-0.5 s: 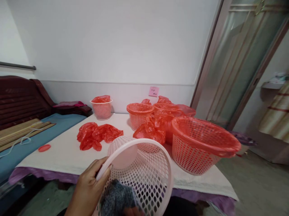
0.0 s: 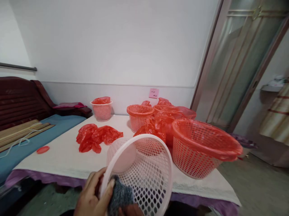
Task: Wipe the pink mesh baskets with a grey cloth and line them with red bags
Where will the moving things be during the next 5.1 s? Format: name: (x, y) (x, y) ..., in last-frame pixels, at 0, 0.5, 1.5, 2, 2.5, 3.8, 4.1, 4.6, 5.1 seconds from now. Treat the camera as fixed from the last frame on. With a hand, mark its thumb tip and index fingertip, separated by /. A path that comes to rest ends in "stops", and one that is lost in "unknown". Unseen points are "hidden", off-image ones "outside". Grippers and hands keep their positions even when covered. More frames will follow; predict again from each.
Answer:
pale pink mesh basket: (137, 173) (135, 177) (137, 180) (133, 180) (134, 180) (136, 162) (139, 177) (145, 182) (143, 181)
grey cloth: hidden hidden (122, 182) (125, 167) (122, 182) (123, 188) (118, 193) (131, 185) (135, 186)
left hand: (111, 181)/(109, 170) (105, 184)/(108, 170) (115, 186)/(117, 170) (105, 188)/(108, 171) (106, 177)/(110, 165) (110, 177)/(109, 167) (105, 182)/(106, 170) (116, 186)/(119, 171) (117, 192)/(120, 174)

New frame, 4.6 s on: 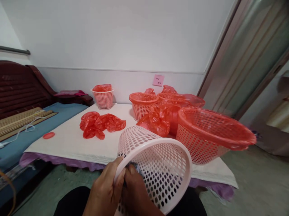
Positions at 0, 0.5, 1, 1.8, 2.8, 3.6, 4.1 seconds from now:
pale pink mesh basket: (151, 168) (149, 167) (146, 172) (145, 155) (151, 170) (145, 172) (139, 172)
grey cloth: (135, 169) (139, 169) (142, 170) (127, 172) (154, 173) (128, 192) (141, 188)
left hand: (121, 171)/(124, 157) (123, 177)/(125, 160) (114, 162)/(117, 152) (116, 164)/(115, 155) (120, 180)/(123, 163) (113, 164)/(115, 153) (110, 155)/(113, 151)

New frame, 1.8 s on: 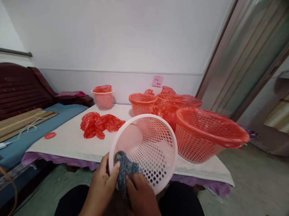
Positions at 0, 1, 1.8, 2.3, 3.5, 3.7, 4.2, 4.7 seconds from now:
pale pink mesh basket: (143, 153) (148, 166) (143, 168) (138, 168) (153, 169) (153, 168) (155, 169) (146, 167)
grey cloth: (126, 169) (152, 171) (127, 189) (140, 185) (140, 163) (166, 160) (136, 168) (143, 187)
left hand: (116, 161)/(115, 153) (120, 175)/(122, 160) (113, 161)/(115, 151) (111, 152)/(113, 149) (122, 173)/(124, 158) (123, 173)/(125, 158) (122, 170)/(125, 156) (114, 157)/(116, 152)
right hand: (125, 190)/(123, 180) (132, 157)/(129, 152) (137, 209)/(136, 204) (140, 200)/(137, 197) (141, 165)/(138, 162) (146, 145)/(143, 140) (141, 183)/(137, 179) (144, 200)/(145, 202)

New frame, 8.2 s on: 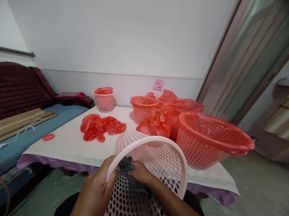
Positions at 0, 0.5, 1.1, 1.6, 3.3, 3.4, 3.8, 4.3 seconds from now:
pale pink mesh basket: (146, 172) (141, 171) (142, 172) (149, 170) (153, 172) (152, 172) (145, 174) (133, 170)
grey cloth: (130, 173) (146, 185) (139, 190) (126, 187) hidden hidden (133, 156) (164, 173)
left hand: (115, 168)/(119, 156) (109, 161)/(113, 153) (114, 155)/(116, 150) (118, 169)/(120, 157) (121, 188)/(126, 169) (120, 187)/(124, 169) (110, 175)/(113, 163) (99, 172)/(100, 161)
right hand: (131, 173)/(126, 171) (146, 199)/(149, 203) (143, 205)/(141, 209) (120, 207)/(119, 196) unknown

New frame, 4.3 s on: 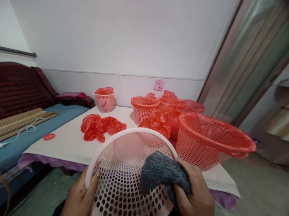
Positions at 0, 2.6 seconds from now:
pale pink mesh basket: (132, 170) (123, 159)
grey cloth: (163, 174) (152, 148)
left hand: (98, 172)/(99, 161) (103, 164)/(105, 158)
right hand: (178, 175)/(176, 160) (156, 157)/(153, 143)

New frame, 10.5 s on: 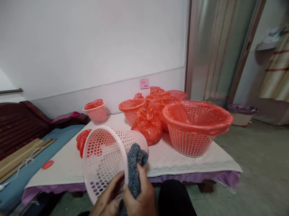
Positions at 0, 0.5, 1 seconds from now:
grey cloth: (135, 165) (137, 160) (119, 173)
right hand: (129, 183)/(133, 163) (138, 176)/(136, 158) (115, 202)/(111, 178)

